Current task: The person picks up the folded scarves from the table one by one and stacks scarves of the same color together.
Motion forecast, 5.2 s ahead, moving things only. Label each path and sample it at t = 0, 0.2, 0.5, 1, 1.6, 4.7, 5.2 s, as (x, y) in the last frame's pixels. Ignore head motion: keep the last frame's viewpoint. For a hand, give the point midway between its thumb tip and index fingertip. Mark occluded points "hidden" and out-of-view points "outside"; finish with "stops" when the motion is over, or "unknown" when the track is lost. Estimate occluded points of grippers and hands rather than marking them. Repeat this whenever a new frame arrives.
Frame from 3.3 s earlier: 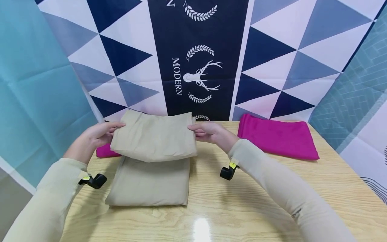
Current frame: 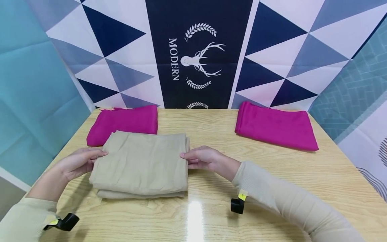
right hand: (187, 157) (188, 158) (188, 159) (193, 158) (226, 147) unknown

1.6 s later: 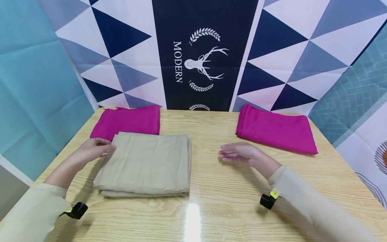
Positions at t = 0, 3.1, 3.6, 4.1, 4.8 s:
folded magenta scarf: (276, 130) hidden hidden hidden (252, 131)
left hand: (119, 145) (199, 105) (205, 109) (211, 111) (215, 116)

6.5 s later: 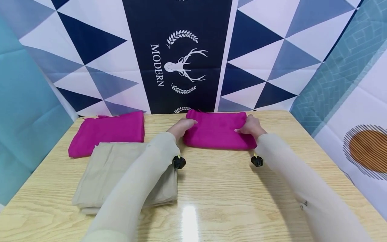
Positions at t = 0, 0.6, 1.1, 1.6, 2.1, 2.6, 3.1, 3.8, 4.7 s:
folded magenta scarf: (219, 130) (218, 130) (218, 130) (219, 130) (220, 129) (223, 127) (227, 127) (228, 127) (230, 133)
right hand: (247, 126) (246, 125) (248, 128) (248, 126) (250, 122) (254, 119) (258, 118) (260, 117) (268, 122)

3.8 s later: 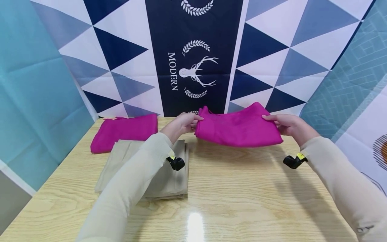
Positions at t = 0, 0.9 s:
right hand: (267, 119) (275, 123)

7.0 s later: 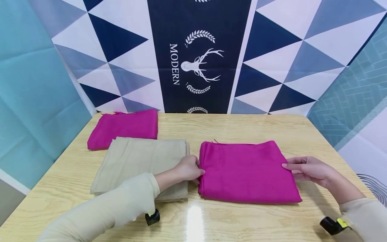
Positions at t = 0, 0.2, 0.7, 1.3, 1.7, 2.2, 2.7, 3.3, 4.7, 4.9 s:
folded magenta scarf: (125, 128) (125, 128) (125, 128) (125, 128) (125, 128) (125, 128) (125, 128) (128, 128) (151, 125) (155, 125)
left hand: (209, 172) (209, 171) (206, 160) (189, 143) (180, 128) (168, 117) (158, 121) (154, 125) (178, 123) (181, 123)

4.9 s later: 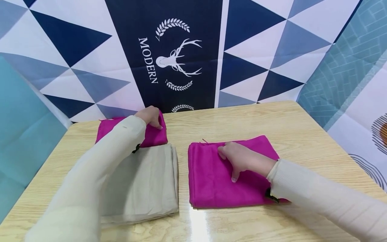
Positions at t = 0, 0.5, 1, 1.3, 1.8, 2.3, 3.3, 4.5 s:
folded magenta scarf: (132, 132) (143, 130) (152, 129) (157, 129) (162, 127) (161, 126) (156, 128) (159, 129)
left hand: (165, 125) (176, 123) (184, 122) (188, 121) (195, 120) (193, 124) (147, 122) (141, 127)
right hand: (235, 171) (234, 171) (233, 171) (234, 171) (233, 171) (232, 170) (212, 134) (203, 121)

